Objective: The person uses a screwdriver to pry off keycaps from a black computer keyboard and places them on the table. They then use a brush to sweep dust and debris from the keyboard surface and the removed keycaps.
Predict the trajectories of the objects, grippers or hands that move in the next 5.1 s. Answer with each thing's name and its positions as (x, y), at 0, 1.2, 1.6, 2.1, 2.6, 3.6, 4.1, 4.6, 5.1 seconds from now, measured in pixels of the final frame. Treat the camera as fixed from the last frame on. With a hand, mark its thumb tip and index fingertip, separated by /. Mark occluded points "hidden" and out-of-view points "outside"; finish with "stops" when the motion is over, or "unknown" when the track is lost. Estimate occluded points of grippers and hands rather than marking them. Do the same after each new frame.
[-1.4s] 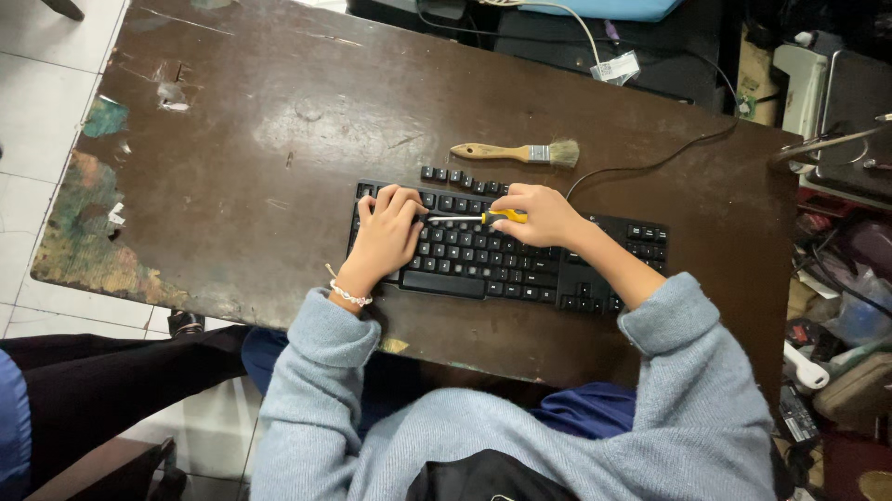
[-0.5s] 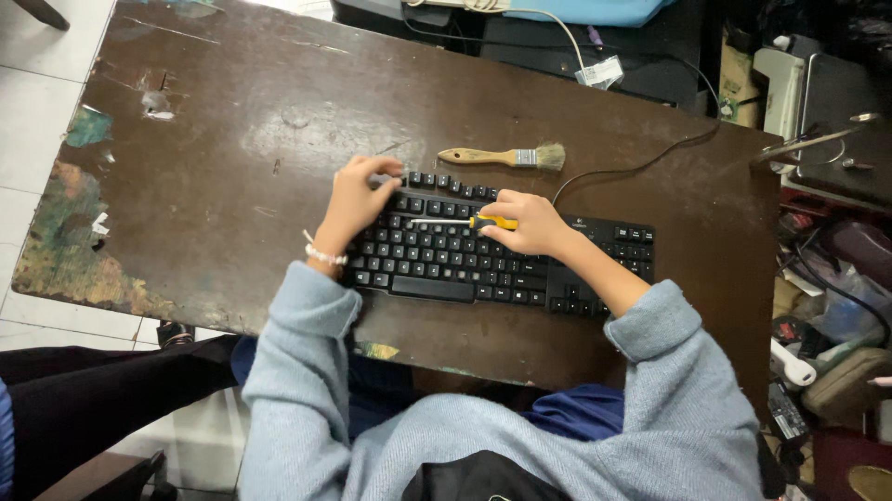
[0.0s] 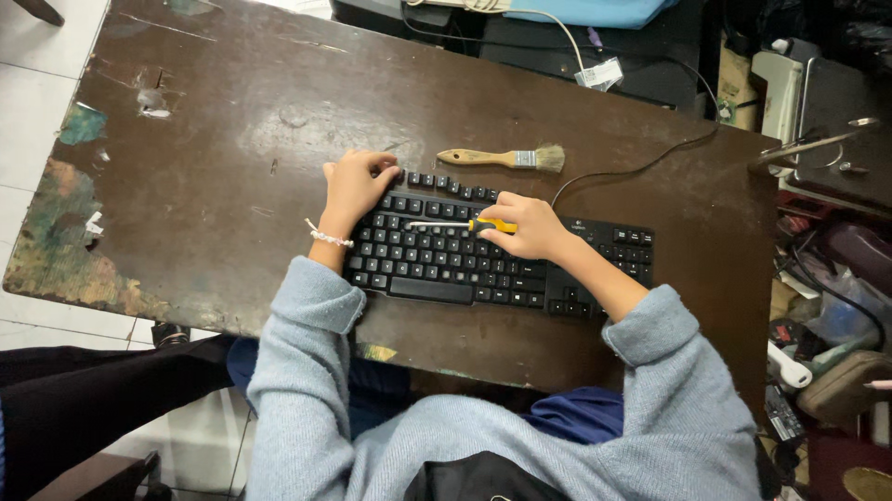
yellow and black screwdriver: (472, 224) (457, 226) (456, 225) (458, 226) (457, 228) (452, 222) (435, 229) (446, 226) (443, 226)
black keycap: hidden hidden (389, 225) (377, 164) (384, 169) stops
left hand: (395, 171)/(397, 163) (393, 232)/(391, 221) (394, 232)/(387, 225) (375, 167)/(377, 160) (379, 163)/(383, 159) (356, 209)/(361, 196) (370, 231)/(374, 217) stops
right hand: (483, 234)/(482, 221) (468, 235)/(469, 222) (467, 233)/(467, 221) (470, 235)/(468, 222) (470, 236)/(468, 223) (464, 234)/(464, 219) (444, 239)/(441, 221) (458, 237)/(456, 220) (452, 237)/(449, 219)

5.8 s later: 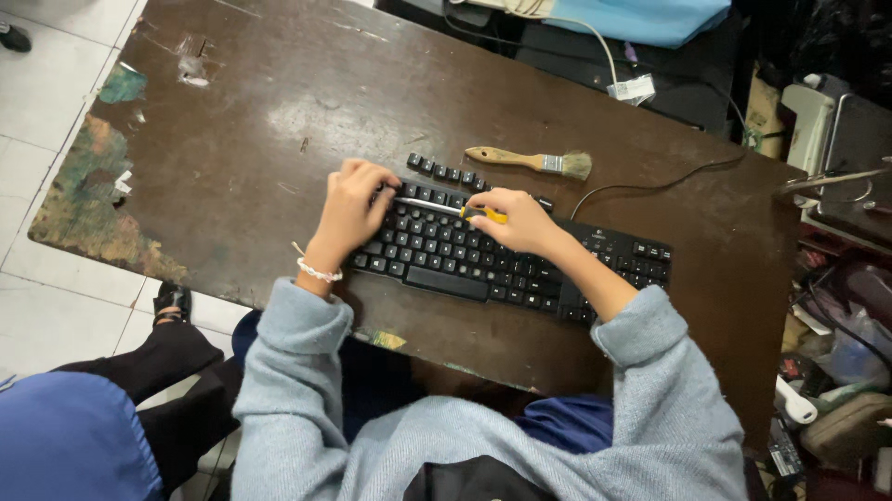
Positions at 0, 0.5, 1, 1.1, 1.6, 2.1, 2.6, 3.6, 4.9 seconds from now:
yellow and black screwdriver: (464, 212) (464, 214) (452, 221) (451, 218) (450, 214) (450, 210) (450, 207) (452, 215) (440, 208)
black keycap: (389, 191) (402, 157) stops
black keycap: hidden hidden hidden hidden hidden hidden (382, 200) (383, 150) (382, 153)
left hand: (388, 194)/(395, 187) (397, 155)/(402, 150) (380, 207)/(387, 193) (380, 217)/(390, 194) (384, 217)/(391, 201) (387, 216)/(389, 202) (384, 207)/(382, 201) (383, 155)/(384, 143) (384, 192)/(355, 204)
right hand: (473, 220)/(468, 204) (473, 225)/(469, 209) (460, 235)/(458, 218) (460, 234)/(458, 216) (457, 222)/(453, 209) (460, 211)/(454, 203) (458, 215)/(452, 201) (459, 225)/(461, 213) (452, 220)/(450, 203)

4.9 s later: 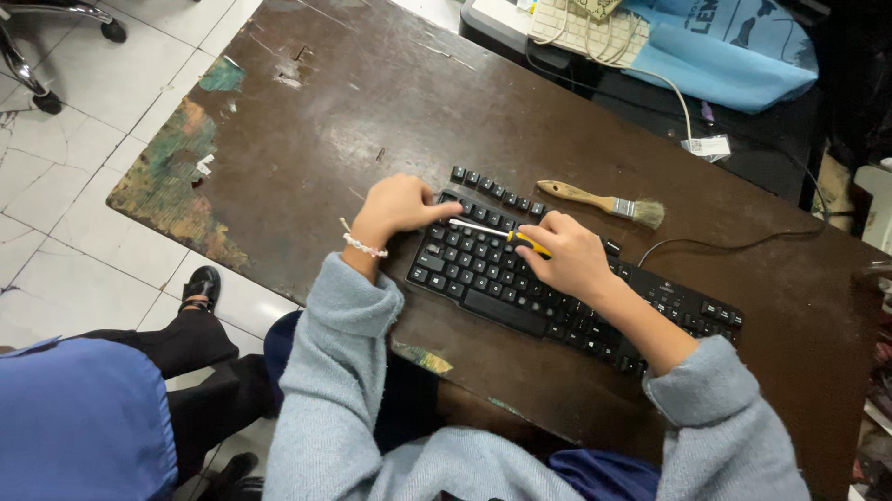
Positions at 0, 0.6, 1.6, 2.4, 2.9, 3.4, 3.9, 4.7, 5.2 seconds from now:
left hand: (462, 211)/(426, 220) (456, 227)/(427, 224) (446, 210)/(432, 213) (444, 168)/(431, 164) (453, 170)/(443, 158) (455, 174)/(446, 158) (461, 178)/(461, 167) (441, 170)/(451, 152) (441, 176)/(447, 160)

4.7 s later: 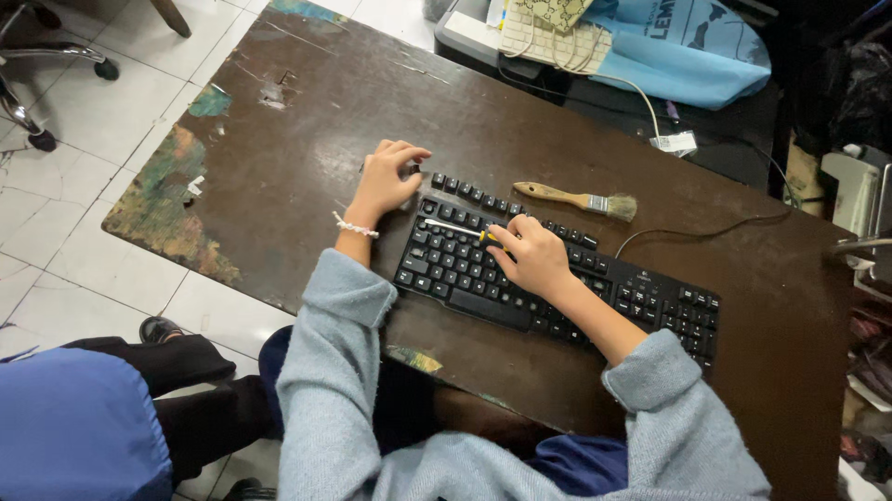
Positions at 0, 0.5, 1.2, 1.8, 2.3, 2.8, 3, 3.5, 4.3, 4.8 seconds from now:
yellow and black screwdriver: (484, 235) (483, 234) (489, 233) (675, 212) (674, 246) (659, 237) stops
wooden-handled paintbrush: (576, 199) (576, 199) (576, 199) (576, 199) (576, 199) (571, 198) (587, 191) (576, 259) (571, 239) (604, 254)
black keycap: (414, 167) (422, 172) (427, 177) stops
left hand: (420, 178)/(428, 160) (420, 184)/(425, 168) (419, 184)/(428, 161) (426, 179)/(432, 172) (429, 184)/(435, 183) (427, 183)/(409, 196) (423, 180)/(394, 196) (435, 205)/(414, 213) (430, 197)/(410, 211) (429, 196)/(411, 211)
right hand: (493, 248)/(493, 231) (492, 247)/(493, 231) (495, 249)/(493, 231) (660, 233)/(663, 216) (661, 267)/(661, 249) (588, 211)/(574, 180) (599, 200)/(594, 192) (570, 267)/(574, 273) (554, 236)/(540, 236) (607, 269)/(613, 270)

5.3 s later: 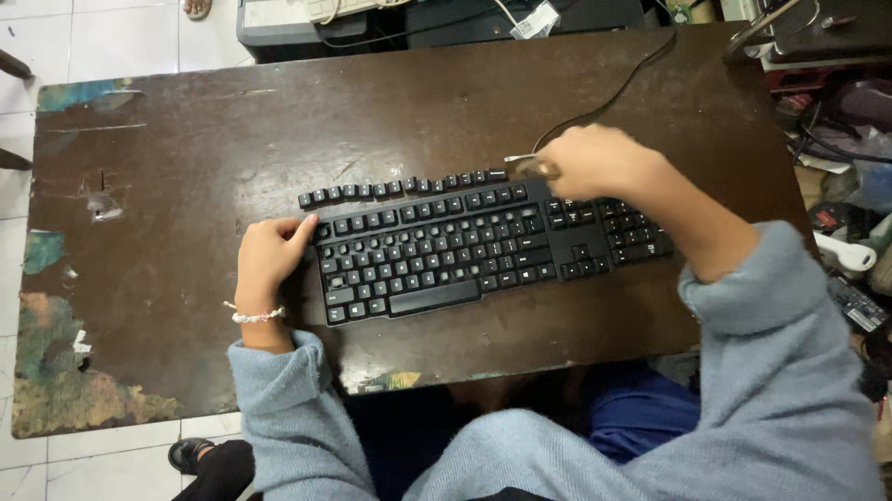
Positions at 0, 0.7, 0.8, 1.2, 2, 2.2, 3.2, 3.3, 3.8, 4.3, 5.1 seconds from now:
wooden-handled paintbrush: (539, 170) (539, 193) (498, 211) (327, 251) (333, 243) (345, 237) (504, 182) (518, 178) (509, 185) (518, 197) (549, 175)
left hand: (314, 222)/(308, 243) (316, 221)/(311, 237) (319, 218)/(314, 237) (315, 214)/(318, 228) (316, 215)/(317, 229) (317, 214)/(318, 230) (325, 222)/(313, 239) stops
right hand: (559, 184)/(557, 183) (535, 215)/(522, 220) (497, 225)/(477, 232) (310, 265)/(302, 269) (323, 258)/(305, 262) (338, 252)/(316, 255) (494, 195)/(488, 202) (508, 193)/(505, 195) (497, 206)/(488, 204) (501, 221)/(477, 221) (546, 203)/(532, 197)

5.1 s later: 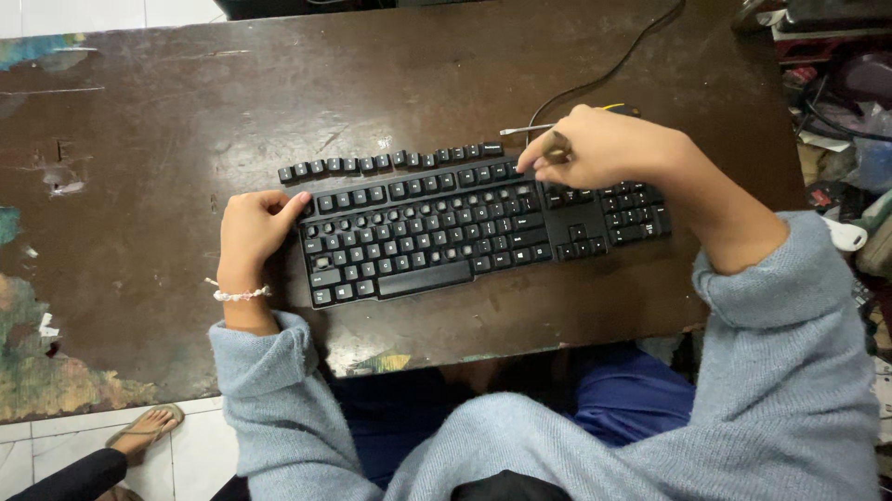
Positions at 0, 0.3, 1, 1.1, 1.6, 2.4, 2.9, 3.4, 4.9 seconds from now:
wooden-handled paintbrush: (548, 150) (529, 164) (574, 149) (578, 148) (548, 163) (515, 186) (539, 154) (421, 202) (449, 171)
left hand: (306, 199)/(293, 218) (306, 198)/(294, 217) (305, 200)/(293, 218) (307, 199)/(294, 219) (306, 198)/(295, 218) (306, 198)/(294, 217) (305, 197)/(295, 216) (300, 194)/(293, 215) (240, 172)/(252, 191)
right hand: (544, 180)/(529, 174) (518, 181)/(497, 183) (555, 165)/(547, 173) (558, 161)/(549, 171) (533, 181)/(520, 192) (505, 193)/(488, 205) (537, 170)/(526, 177) (406, 210)/(393, 217) (432, 187)/(421, 195)

